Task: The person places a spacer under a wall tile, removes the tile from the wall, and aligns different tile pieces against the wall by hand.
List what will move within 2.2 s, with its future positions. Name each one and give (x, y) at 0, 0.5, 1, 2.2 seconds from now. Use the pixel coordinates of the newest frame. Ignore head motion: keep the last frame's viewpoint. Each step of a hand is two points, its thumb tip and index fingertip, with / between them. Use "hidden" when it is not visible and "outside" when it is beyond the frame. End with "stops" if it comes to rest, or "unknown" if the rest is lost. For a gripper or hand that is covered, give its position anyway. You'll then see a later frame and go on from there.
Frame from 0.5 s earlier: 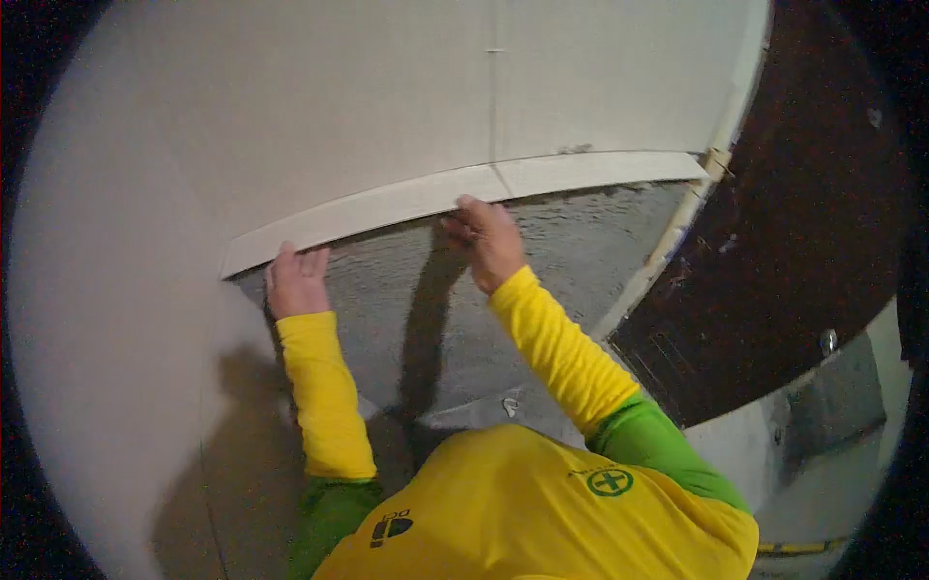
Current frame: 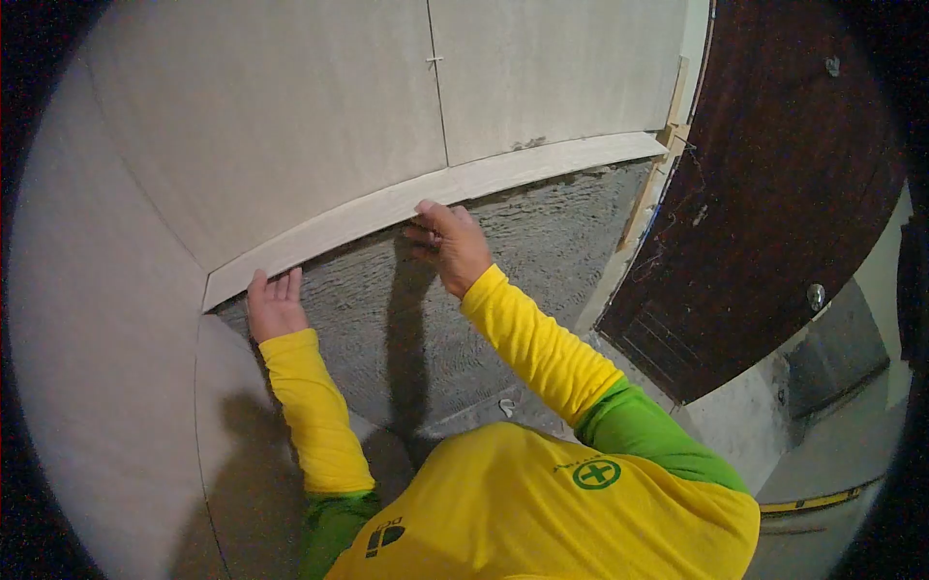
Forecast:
long narrow off-white tile strip: (331, 228) (324, 228) (308, 236) (462, 200)
left hand: (256, 274)/(262, 269) (254, 274)/(264, 267) (252, 277)/(261, 268) (291, 321)/(300, 303)
right hand: (430, 202)/(425, 209) (427, 236)/(432, 250) (420, 188)/(408, 204) (647, 211)/(618, 202)

